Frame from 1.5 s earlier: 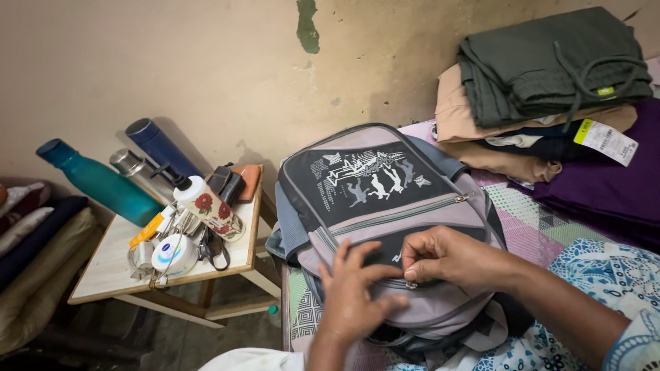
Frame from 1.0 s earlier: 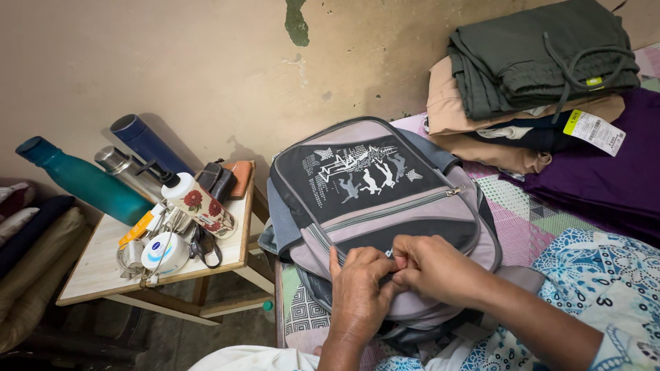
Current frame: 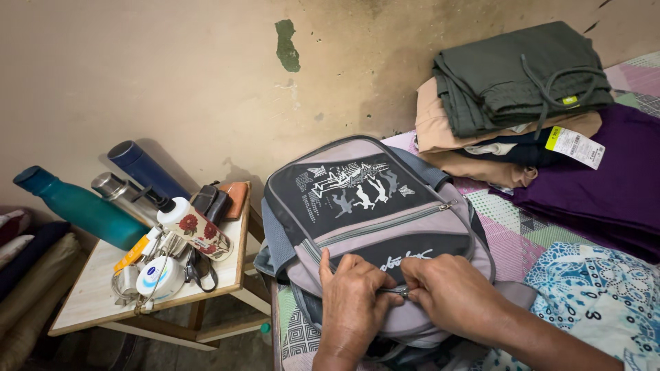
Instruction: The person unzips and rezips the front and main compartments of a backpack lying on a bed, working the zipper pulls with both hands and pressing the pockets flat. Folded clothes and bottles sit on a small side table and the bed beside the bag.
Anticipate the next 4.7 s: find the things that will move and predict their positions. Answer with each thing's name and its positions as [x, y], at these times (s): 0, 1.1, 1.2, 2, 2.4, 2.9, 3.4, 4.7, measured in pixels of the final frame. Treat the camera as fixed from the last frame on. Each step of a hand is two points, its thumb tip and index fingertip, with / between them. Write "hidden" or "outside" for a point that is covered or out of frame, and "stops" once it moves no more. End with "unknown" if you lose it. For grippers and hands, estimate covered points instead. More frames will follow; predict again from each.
left hand: [402, 301]/[391, 288] [434, 305]/[421, 281] [431, 303]/[418, 280] [412, 298]/[413, 282] [406, 289]/[403, 281] [442, 282]/[427, 260] [423, 275]/[419, 266] [397, 293]/[386, 273]
right hand: [415, 291]/[414, 284] [441, 293]/[449, 288] [441, 298]/[446, 290] [447, 293]/[440, 279] [450, 281]/[458, 284] [450, 270]/[459, 279] [455, 268]/[465, 256] [423, 282]/[433, 284]

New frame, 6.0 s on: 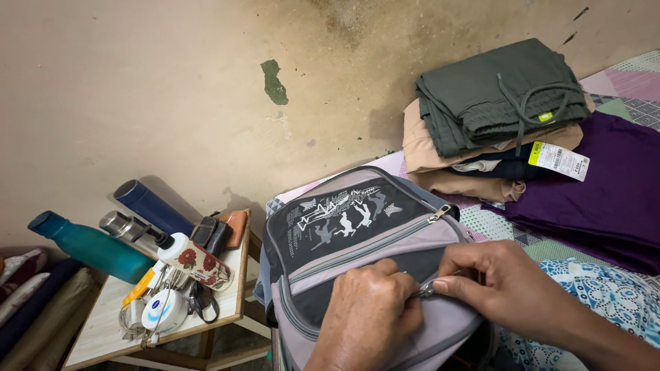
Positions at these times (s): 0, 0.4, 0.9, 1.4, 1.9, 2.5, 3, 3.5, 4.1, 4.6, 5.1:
gray and black backpack: [371, 264] [369, 260] [369, 261] [369, 262] [369, 264] [370, 265] [364, 248] [368, 251] [366, 248] [383, 245] [388, 253]
left hand: [407, 300]/[405, 299] [420, 314]/[418, 292] [436, 308]/[429, 286] [426, 320]/[420, 300] [438, 332]/[432, 315] [411, 331]/[409, 315] [378, 295]/[373, 278] [383, 297]/[378, 281] [390, 295]/[382, 279] [399, 291]/[393, 274] [413, 303]/[409, 291]
right hand: [436, 291]/[447, 297] [431, 305]/[448, 316] [427, 319]/[442, 324] [419, 310]/[439, 316] [444, 312]/[428, 292] [436, 309]/[424, 296] [427, 255]/[421, 247] [440, 273]/[420, 257] [434, 268]/[431, 258] [451, 270]/[449, 256] [400, 307]/[421, 294]

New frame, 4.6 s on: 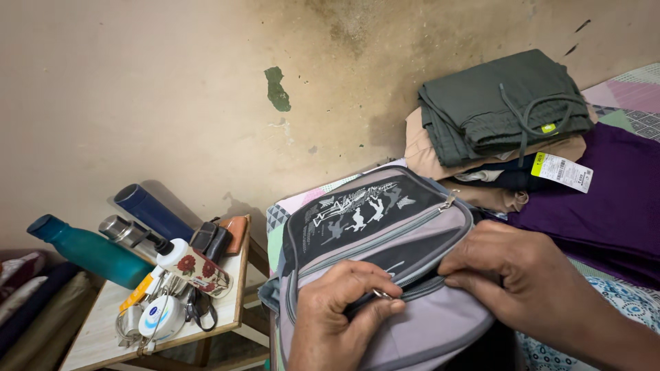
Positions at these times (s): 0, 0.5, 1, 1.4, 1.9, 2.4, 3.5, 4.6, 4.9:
gray and black backpack: [384, 258] [389, 266] [390, 269] [391, 270] [391, 272] [392, 272] [391, 266] [385, 268] [383, 263]
left hand: [400, 306]/[394, 288] [414, 318]/[410, 306] [432, 344]/[415, 299] [412, 321]/[411, 306] [407, 322]/[414, 303] [402, 312]/[403, 301] [387, 301]/[384, 288] [421, 327]/[421, 317] [422, 320]/[416, 305]
right hand: [453, 284]/[451, 270] [401, 323]/[423, 309] [423, 287]/[444, 295] [438, 300]/[461, 308] [431, 327]/[453, 314] [424, 307]/[435, 294] [465, 268]/[476, 270] [456, 334]/[472, 322] [455, 309]/[474, 301]

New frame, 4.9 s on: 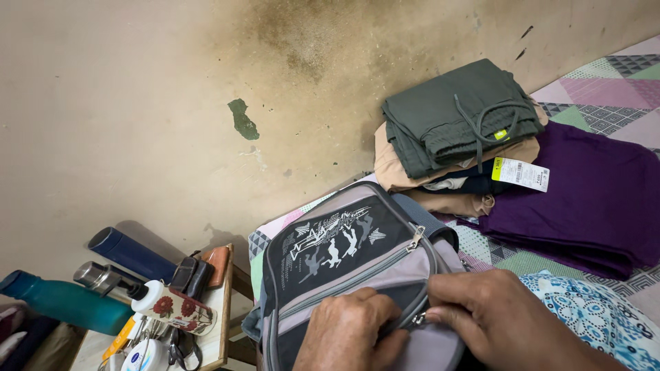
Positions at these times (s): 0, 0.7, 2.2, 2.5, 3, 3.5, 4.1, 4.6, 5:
left hand: [397, 337]/[390, 323] [393, 340]/[399, 336] [450, 346]/[407, 303] [430, 300]/[407, 280] [413, 307]/[397, 287] [410, 302]/[394, 287] [415, 308]/[397, 292] [414, 312]/[399, 298] [432, 331]/[416, 316]
right hand: [428, 322]/[446, 312] [447, 300]/[454, 299] [441, 292]/[450, 297] [438, 288]/[445, 294] [422, 300]/[422, 284] [425, 283]/[441, 269] [422, 242]/[442, 236] [416, 221]/[430, 218] [428, 239]/[437, 240]

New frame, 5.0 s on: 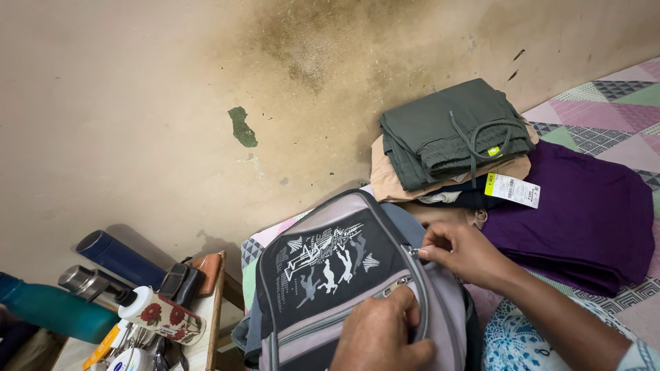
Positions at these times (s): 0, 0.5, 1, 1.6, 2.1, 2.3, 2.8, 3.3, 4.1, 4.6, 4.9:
gray and black backpack: [356, 289] [361, 295] [364, 293] [356, 286] [360, 293] [360, 294] [364, 302] [364, 311] [293, 292] [269, 229] [285, 216]
left hand: [422, 345]/[407, 329] outside [429, 363]/[420, 357] [386, 339]/[378, 338] [472, 348]/[440, 289] [472, 354]/[459, 294] outside/[446, 321] [468, 362]/[449, 336] [296, 282]/[299, 263] [302, 170]/[315, 162] [335, 189]/[336, 150]
right hand: [420, 253]/[429, 253] [455, 277]/[459, 269] [454, 270]/[459, 287] [452, 265]/[465, 279] [465, 292]/[479, 296] [480, 316]/[489, 318] [470, 289]/[476, 303] [474, 294]/[444, 284] [378, 220]/[368, 216] [386, 217]/[384, 209] [410, 229]/[409, 210]

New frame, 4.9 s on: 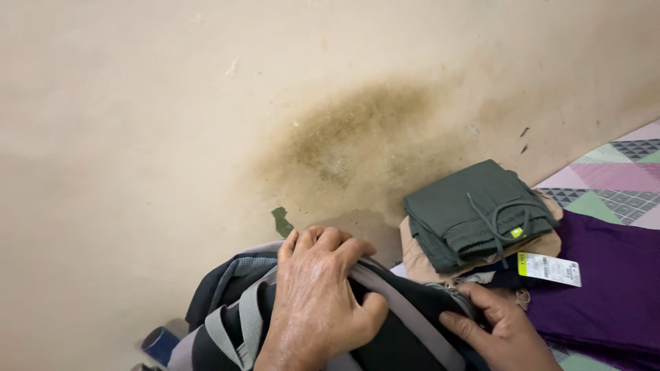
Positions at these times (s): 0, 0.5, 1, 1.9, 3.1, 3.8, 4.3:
gray and black backpack: [325, 314] [346, 300] [330, 309] [349, 307] stops
left hand: [367, 295]/[365, 257] [445, 294]/[429, 256] [453, 302]/[442, 289] [509, 312]/[495, 314] [523, 332]/[500, 324] [518, 335]/[509, 326] [539, 329]/[519, 323]
right hand: [448, 318]/[444, 296] [499, 316]/[487, 303] [504, 335]/[496, 311] [548, 317]/[547, 317] [541, 330]/[539, 323] [543, 326]/[543, 317] [548, 341]/[535, 314]

